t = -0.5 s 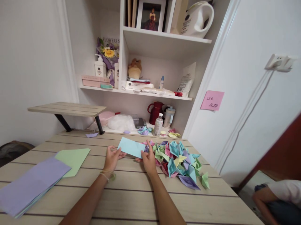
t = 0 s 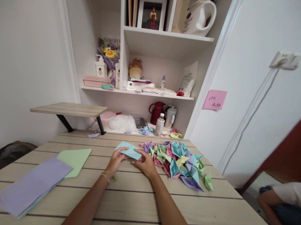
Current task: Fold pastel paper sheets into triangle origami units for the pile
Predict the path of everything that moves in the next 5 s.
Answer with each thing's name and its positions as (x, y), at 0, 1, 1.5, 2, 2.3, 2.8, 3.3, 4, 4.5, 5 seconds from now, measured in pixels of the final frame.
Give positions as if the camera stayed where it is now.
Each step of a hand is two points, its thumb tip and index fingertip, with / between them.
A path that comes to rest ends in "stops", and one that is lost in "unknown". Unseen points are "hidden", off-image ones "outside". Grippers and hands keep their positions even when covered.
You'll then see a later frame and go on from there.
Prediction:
light blue origami paper: (129, 150) (133, 145) (132, 150) (133, 151) (135, 148) (135, 148) (131, 154) (134, 156) (137, 160) (133, 155)
left hand: (127, 155)/(129, 150) (132, 156)/(133, 156) (130, 156)/(129, 147) (131, 156)/(129, 149) (131, 154)/(131, 153) (129, 153)/(131, 153) (126, 150)/(128, 155) (130, 153)/(131, 159) (133, 159)/(132, 150) (128, 153)/(129, 152)
right hand: (133, 164)/(135, 152) (139, 154)/(140, 154) (135, 160)/(136, 150) (138, 155)/(139, 149) (139, 155)/(139, 153) (137, 156)/(138, 152) (135, 158)/(134, 155) (138, 156)/(137, 152) stops

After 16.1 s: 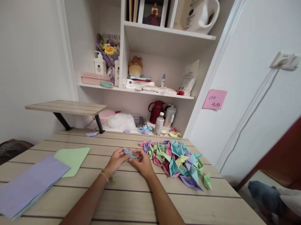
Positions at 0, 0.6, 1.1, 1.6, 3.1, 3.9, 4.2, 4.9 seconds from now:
light blue origami paper: (129, 154) (131, 155) (131, 151) (136, 147) hidden hidden hidden hidden
lavender origami paper: (32, 183) (32, 183) (32, 183) (32, 183) hidden (123, 152) (127, 146) (128, 144)
left hand: (131, 156)/(130, 151) (132, 156)/(128, 152) (127, 150)/(126, 147) (125, 149)/(125, 147) (125, 150)/(125, 149) unknown
right hand: (131, 161)/(133, 154) (133, 158)/(136, 153) (136, 154)/(137, 149) (138, 153)/(138, 153) unknown

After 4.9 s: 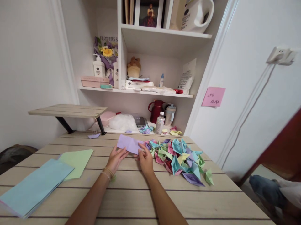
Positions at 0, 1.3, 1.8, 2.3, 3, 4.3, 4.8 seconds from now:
lavender origami paper: (130, 144) (129, 145) (128, 142) (131, 148) (132, 147) (129, 151) (130, 156)
left hand: (126, 149)/(123, 145) (132, 154)/(131, 151) (127, 149)/(129, 149) (129, 153)/(129, 145) (129, 150)/(125, 145) (126, 151)/(127, 149) (130, 157)/(131, 150)
right hand: (138, 151)/(139, 144) (136, 152)/(141, 144) (137, 151)/(136, 146) (133, 156)/(132, 150) (138, 152)/(137, 149) (131, 160)/(131, 150) (134, 158)/(133, 147)

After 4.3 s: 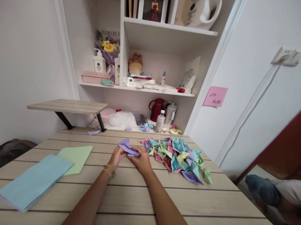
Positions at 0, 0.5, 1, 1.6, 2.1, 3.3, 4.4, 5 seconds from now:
lavender origami paper: (128, 148) (130, 154) (135, 153) (133, 153) (133, 152) (131, 148) stops
left hand: (126, 149)/(126, 146) (130, 154)/(131, 147) (132, 155)/(132, 148) (130, 152)/(130, 147) (129, 150)/(129, 147) (129, 149)/(128, 148) (131, 150)/(130, 147) (131, 151)/(130, 147)
right hand: (131, 158)/(131, 148) (134, 155)/(133, 145) (141, 153)/(139, 147) (134, 156)/(134, 150) (139, 148)/(137, 149) (136, 151)/(134, 148) stops

